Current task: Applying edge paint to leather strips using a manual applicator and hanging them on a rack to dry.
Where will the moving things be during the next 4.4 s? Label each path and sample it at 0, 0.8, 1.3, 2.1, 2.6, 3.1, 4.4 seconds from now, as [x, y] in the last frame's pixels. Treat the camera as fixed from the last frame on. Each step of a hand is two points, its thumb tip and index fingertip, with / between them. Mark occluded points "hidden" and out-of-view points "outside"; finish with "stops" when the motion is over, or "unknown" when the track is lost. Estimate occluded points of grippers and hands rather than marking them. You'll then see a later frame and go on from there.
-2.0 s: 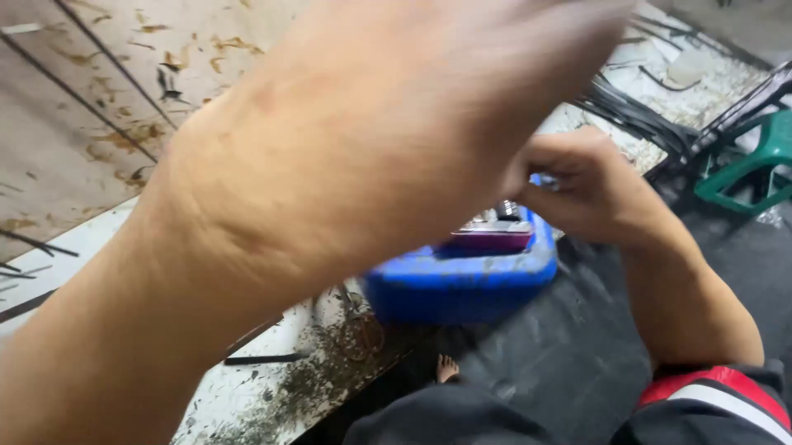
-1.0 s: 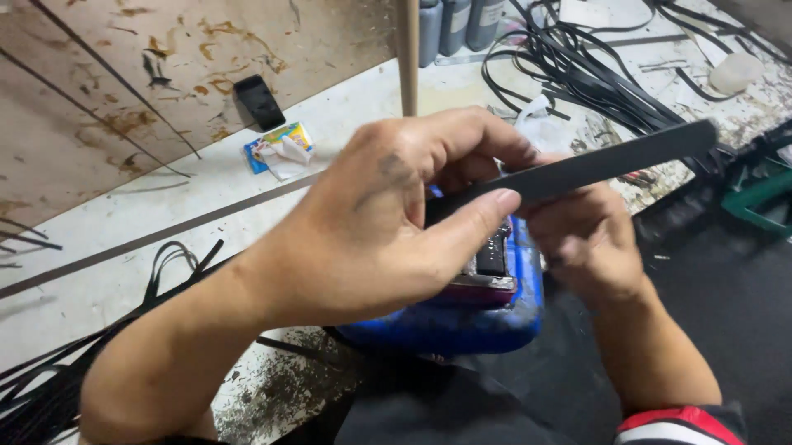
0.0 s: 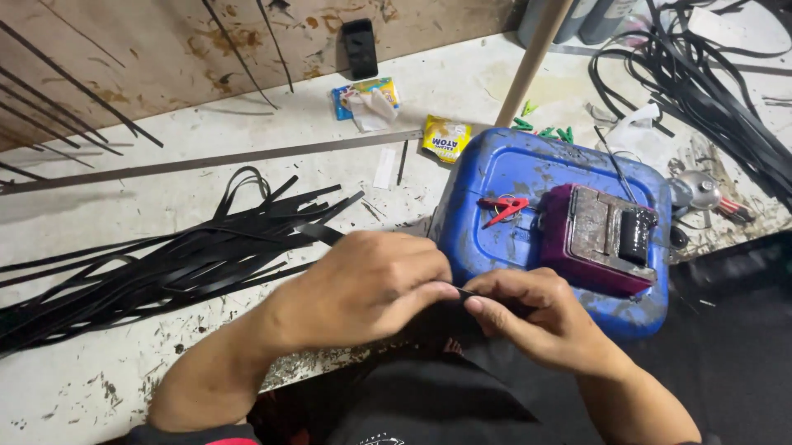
black leather strip: [463, 293] [449, 270] [484, 293] [577, 246] [535, 112] [555, 118] [492, 165]
left hand: [455, 293]/[438, 289] [381, 238]/[370, 246] [476, 297]/[465, 292] [545, 244]/[538, 228] [630, 206]/[628, 218] [661, 221]/[672, 229] [602, 223]/[622, 221]
right hand: [471, 305]/[463, 305] [525, 307]/[519, 309] [489, 308]/[482, 308] [597, 268]/[599, 260] [642, 233]/[640, 222] [666, 243]/[669, 254] [646, 234]/[633, 234]

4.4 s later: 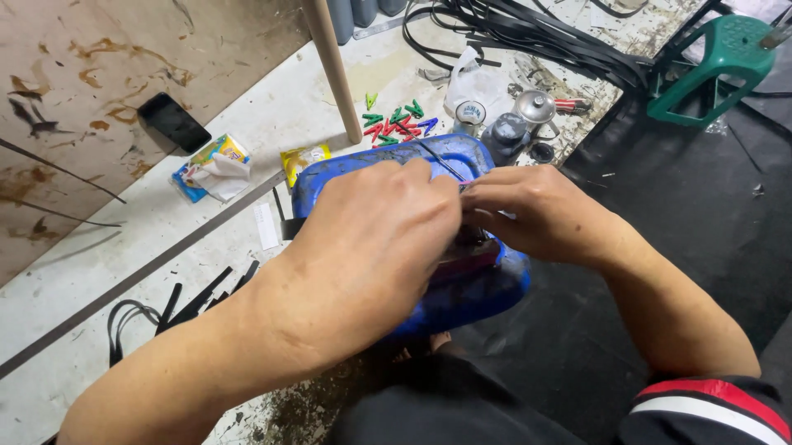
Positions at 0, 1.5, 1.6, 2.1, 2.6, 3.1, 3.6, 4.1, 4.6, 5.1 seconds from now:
black leather strip: [292, 229] [319, 221] [319, 219] [468, 213] [474, 214] [465, 220] [464, 222] [473, 221] [483, 220] [480, 218]
left hand: [415, 234]/[432, 221] [433, 226]/[435, 225] [425, 232]/[429, 230] [433, 228]/[435, 229] [441, 225]/[440, 232] [446, 225]/[446, 234] stops
right hand: [468, 211]/[459, 216] [479, 211]/[474, 210] [493, 211]/[490, 210] [507, 210]/[503, 206] [503, 209]/[506, 213] [481, 214]/[481, 214] [475, 218]/[475, 222] [491, 219]/[493, 223] [518, 221]/[520, 221] [508, 218]/[510, 220]

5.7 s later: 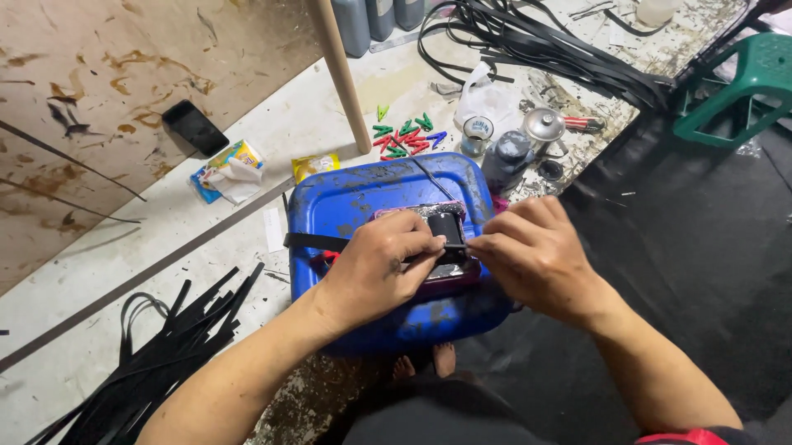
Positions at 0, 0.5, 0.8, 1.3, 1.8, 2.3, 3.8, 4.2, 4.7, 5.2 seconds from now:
black leather strip: [455, 246] [468, 245] [453, 245] [468, 243] [468, 242] [454, 243] [464, 243] [456, 246] [470, 246] [504, 244]
left hand: [438, 249]/[439, 258] [434, 248]/[436, 255] [439, 246]/[437, 255] [432, 248]/[435, 256] [436, 245]/[434, 256] [438, 245]/[437, 254] [439, 247]/[436, 257] [443, 250]/[440, 259] [434, 248]/[433, 257] [463, 244]/[464, 250]
right hand: [472, 245]/[478, 251] [501, 244]/[506, 247] [465, 243]/[470, 247] [497, 242]/[503, 248] [497, 244]/[502, 246] [466, 244]/[472, 243] [488, 243]/[491, 242] [465, 246]/[470, 242] [488, 243]/[493, 248] [520, 238]/[524, 246]

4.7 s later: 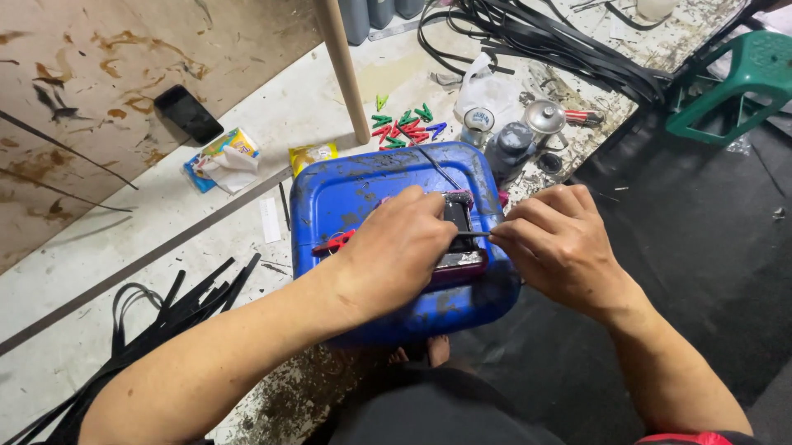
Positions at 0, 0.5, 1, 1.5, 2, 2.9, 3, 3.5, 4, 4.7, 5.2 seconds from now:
black leather strip: [475, 234] [509, 232] [523, 232] [511, 233] [505, 238] [494, 316] [493, 329] [508, 386] [484, 440] outside outside
left hand: [439, 235]/[438, 245] [467, 232]/[468, 238] [474, 244]/[474, 236] [469, 231]/[468, 232] [471, 232]/[463, 237] [496, 324]/[483, 333] [488, 334]/[479, 349] [517, 404]/[520, 425] outside outside outside
right hand: [494, 231]/[499, 235] [526, 226]/[530, 234] [542, 230]/[554, 240] [546, 227]/[567, 257] [521, 239]/[549, 271] [511, 343]/[524, 345] [505, 353]/[515, 352] [510, 402]/[535, 390] [485, 441]/[513, 424] outside outside

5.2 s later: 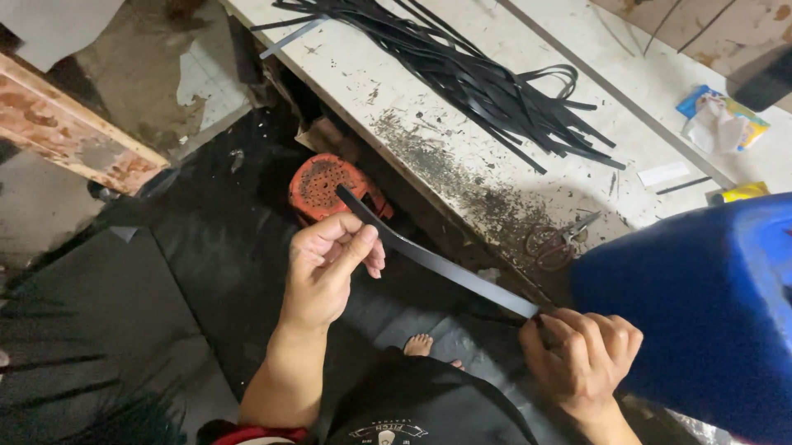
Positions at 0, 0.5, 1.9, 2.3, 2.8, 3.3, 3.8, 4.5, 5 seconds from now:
black leather strip: [458, 274] [398, 243] [445, 325] [429, 341] [397, 386] [404, 404] [398, 431] outside outside
left hand: [372, 231]/[375, 253] [410, 264]/[416, 274] [434, 353]/[453, 349] [474, 366]/[469, 368] [422, 372]/[449, 387] [389, 436]/[420, 429] outside outside outside
right hand: [535, 309]/[546, 325] [446, 274]/[461, 285] [476, 322]/[489, 325] [465, 344]/[476, 339] [426, 397]/[430, 388] [456, 350]/[457, 374] [453, 377]/[457, 389] outside outside

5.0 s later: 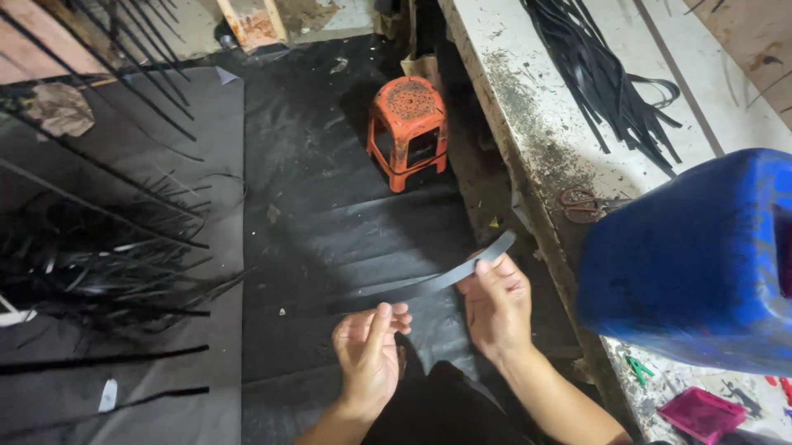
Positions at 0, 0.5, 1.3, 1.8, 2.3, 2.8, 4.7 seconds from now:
black leather strip: [427, 287] [502, 337] [495, 373] outside outside outside hidden
left hand: [385, 310]/[386, 315] [417, 381]/[424, 398] outside/[385, 443] outside outside outside unknown
right hand: [480, 264]/[481, 270] [592, 300]/[589, 315] [623, 365]/[629, 371] outside outside outside unknown

